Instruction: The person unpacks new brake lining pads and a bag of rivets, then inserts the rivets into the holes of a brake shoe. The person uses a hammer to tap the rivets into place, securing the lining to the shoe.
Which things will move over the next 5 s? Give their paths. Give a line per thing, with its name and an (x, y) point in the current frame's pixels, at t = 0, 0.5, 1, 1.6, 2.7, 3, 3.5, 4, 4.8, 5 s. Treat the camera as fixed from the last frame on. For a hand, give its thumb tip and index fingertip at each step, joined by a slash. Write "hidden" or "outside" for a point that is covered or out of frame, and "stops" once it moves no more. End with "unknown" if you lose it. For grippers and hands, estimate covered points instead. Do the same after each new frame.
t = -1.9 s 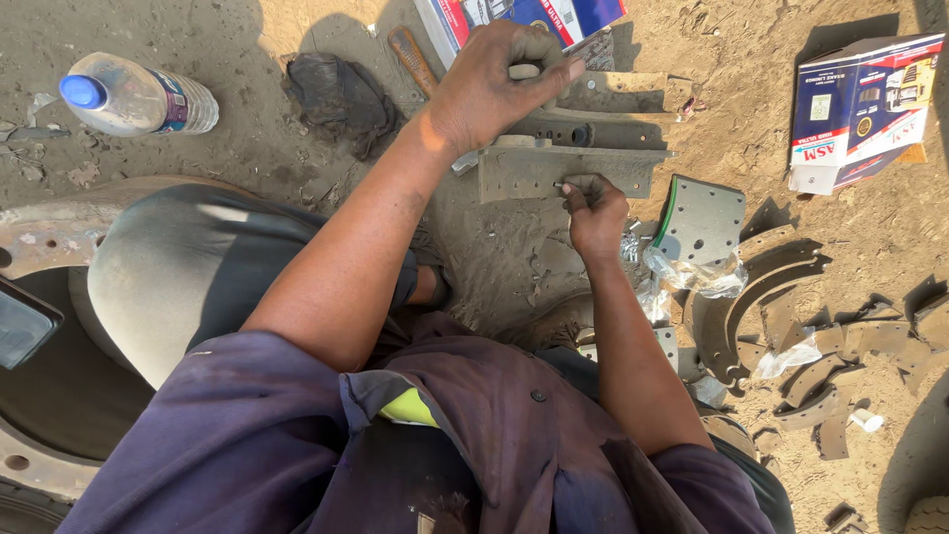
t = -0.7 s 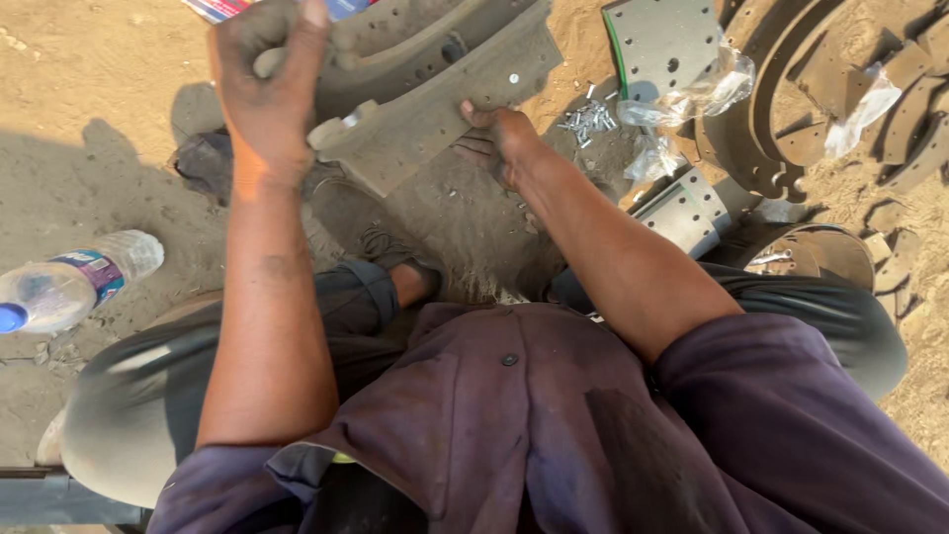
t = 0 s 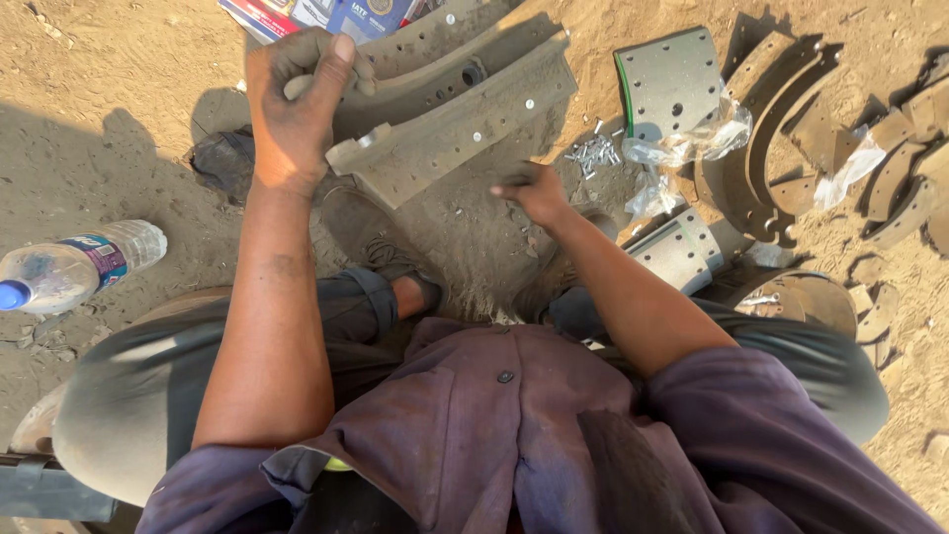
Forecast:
curved metal brake shoe: (442, 92) (448, 83) (421, 102) (389, 132) stops
handful of silver rivets: (598, 151) (610, 142) (619, 144) (492, 145) (513, 157) (466, 152) (497, 140) (552, 108) stops
left hand: (348, 43)/(351, 64) (328, 63)/(341, 96) (348, 63)/(353, 94) (349, 75)/(355, 98) (354, 69)/(352, 77) (355, 64)/(352, 71) (338, 65)/(349, 91) (353, 69)/(358, 95) (361, 73)/(363, 93) (361, 77)/(360, 97)
right hand: (500, 180)/(511, 169) (600, 151)/(608, 132) (626, 139)/(625, 129) (502, 139)/(504, 133) (521, 141)/(505, 137) (476, 158)/(475, 145) (514, 129)/(511, 124) (557, 105)/(562, 101) (548, 112)/(563, 109) (556, 113)/(577, 115)

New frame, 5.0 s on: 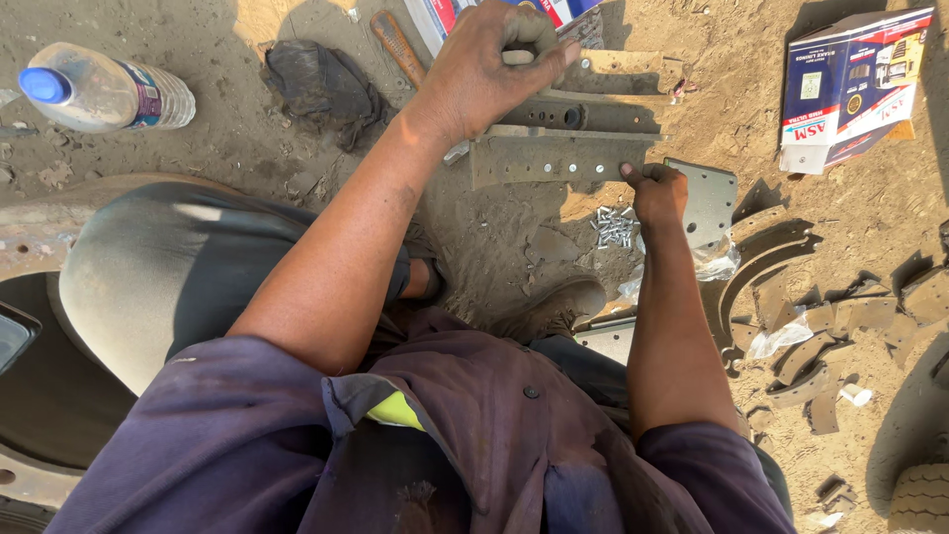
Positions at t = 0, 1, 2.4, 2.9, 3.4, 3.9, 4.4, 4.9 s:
curved metal brake shoe: (564, 119) (531, 126) (532, 127) (571, 107) (609, 103) (635, 108) (545, 123) (544, 143)
handful of silver rivets: (627, 171) hidden (586, 43) hidden hidden hidden hidden hidden
handful of silver rivets: hidden hidden hidden (620, 219) (622, 218) (642, 221) (686, 122) (635, 75)
left hand: (574, 59)/(546, 72) (555, 71)/(528, 88) (568, 72)/(538, 90) (555, 60)/(529, 75) (542, 57)/(524, 83) (562, 56)/(556, 74) (559, 85)/(535, 89) (573, 100)/(554, 94)
right hand: (622, 172)/(634, 182) (565, 58)/(567, 56) (568, 54)/(586, 25) (648, 213)/(656, 204) (615, 225)/(636, 209) (646, 223)/(649, 223) (684, 129)/(687, 119) (638, 79)/(640, 69)

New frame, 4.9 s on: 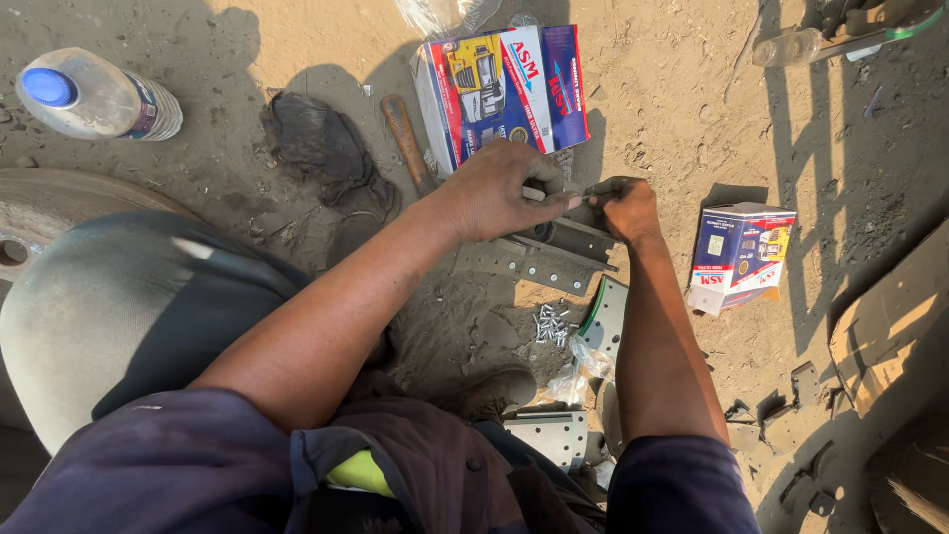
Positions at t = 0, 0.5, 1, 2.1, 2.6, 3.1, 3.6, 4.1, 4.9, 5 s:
curved metal brake shoe: (537, 234) (541, 233) (537, 232) (533, 229) (532, 231) (545, 225) (559, 218) (555, 215) (558, 223) (553, 224)
handful of silver rivets: (593, 199) (588, 201) (604, 185) (613, 199) (615, 221) (601, 201) hidden hidden hidden hidden
left hand: (571, 208)/(551, 198) (579, 210)/(556, 204) (577, 202)/(554, 195) (576, 197)/(540, 201) (576, 199)/(539, 205) (575, 195)/(549, 197) (563, 182)/(541, 175) (551, 175)/(537, 156) (566, 179)/(540, 188) (564, 176)/(540, 185)
right hand: (594, 203)/(596, 195) (593, 201)/(598, 192) (610, 192)/(616, 188) (608, 195)/(611, 196) (610, 206)/(615, 204) (602, 197)/(607, 195) (541, 317)/(553, 306) (547, 322)/(551, 321) (537, 162)/(537, 157) (540, 160)/(539, 156)

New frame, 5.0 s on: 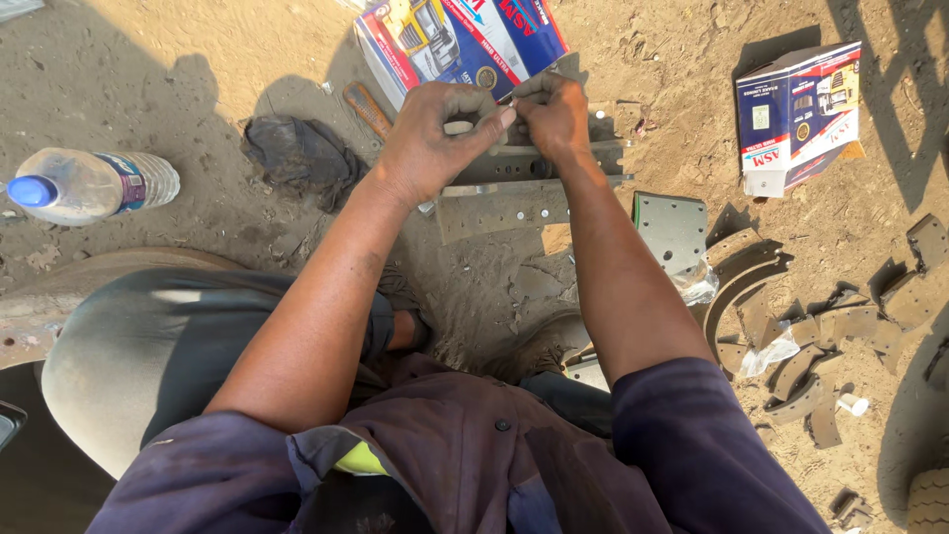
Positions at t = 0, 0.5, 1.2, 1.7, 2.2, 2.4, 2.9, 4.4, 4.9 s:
curved metal brake shoe: (522, 169) (537, 162) (502, 196) (494, 217) (508, 210) (510, 209) (505, 215) (488, 211) (489, 200)
left hand: (512, 113)/(495, 132) (528, 107)/(502, 129) (576, 221)/(555, 177) (531, 170)/(474, 129) (532, 153)/(462, 118) (538, 154)/(469, 117) (539, 158)/(472, 117) (525, 151)/(457, 113) (530, 139)/(457, 106)
right hand: (519, 96)/(518, 92) (639, 225)/(637, 222) (559, 202)/(519, 202) (559, 200)/(524, 211) (572, 201)/(586, 185) (564, 197)/(576, 189) (556, 205)/(574, 179) (569, 188)/(547, 181) (555, 182)/(557, 167)

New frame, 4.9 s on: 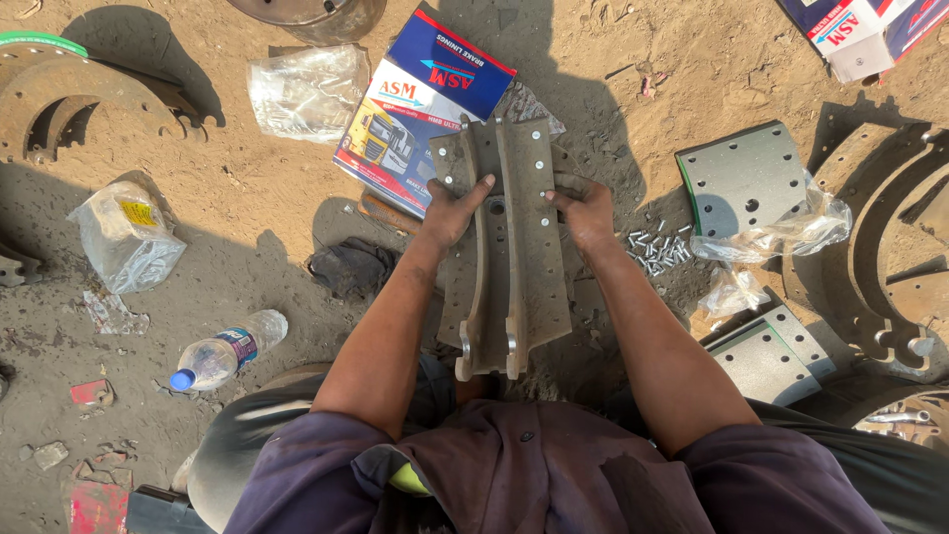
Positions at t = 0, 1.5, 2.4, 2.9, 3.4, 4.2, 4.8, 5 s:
curved metal brake shoe: (497, 240) (481, 225) (480, 192) (497, 206) (498, 202) (495, 199) (494, 215) (496, 200)
wooden-handled hammer: (391, 214) (368, 205) (479, 346) (481, 353) (582, 346) (535, 203) (548, 279) (597, 278)
left hand: (493, 177)/(444, 181) (506, 162)/(440, 126) (477, 143)/(410, 139) (485, 159)/(408, 147) (488, 158)/(414, 142) (489, 160)/(418, 143) (487, 165)/(414, 144) (490, 160)/(422, 144)
right hand: (547, 194)/(549, 179) (458, 258)/(443, 251) (493, 326)/(498, 320) (482, 340)/(486, 342) (595, 326)/(607, 343) (626, 209)/(624, 225) (576, 274)/(578, 301) (602, 304)/(610, 320)

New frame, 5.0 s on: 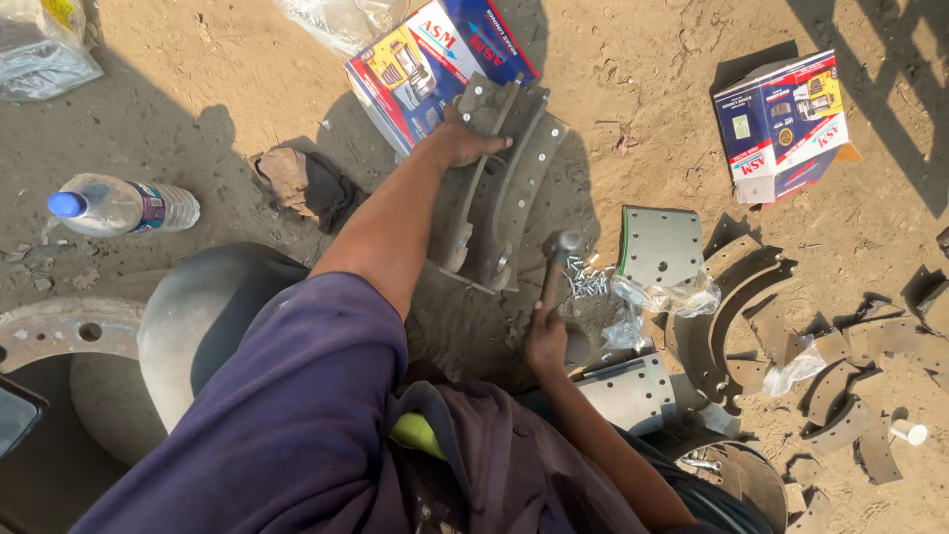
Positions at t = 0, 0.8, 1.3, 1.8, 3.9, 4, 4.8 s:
curved metal brake shoe: (489, 185) (516, 213) (510, 214) (504, 200) hidden (511, 137) (511, 144)
wooden-handled hammer: (555, 282) (497, 320) stops
left hand: (507, 148)/(440, 106) (553, 171)/(518, 105) (545, 195)/(537, 119) (438, 158)/(415, 156) unknown
right hand: (536, 311)/(534, 328) (561, 220)/(519, 213) (599, 139)/(618, 141) (581, 141)/(601, 147) (549, 183)/(558, 164) (566, 172)/(569, 164) (560, 188)/(546, 185)

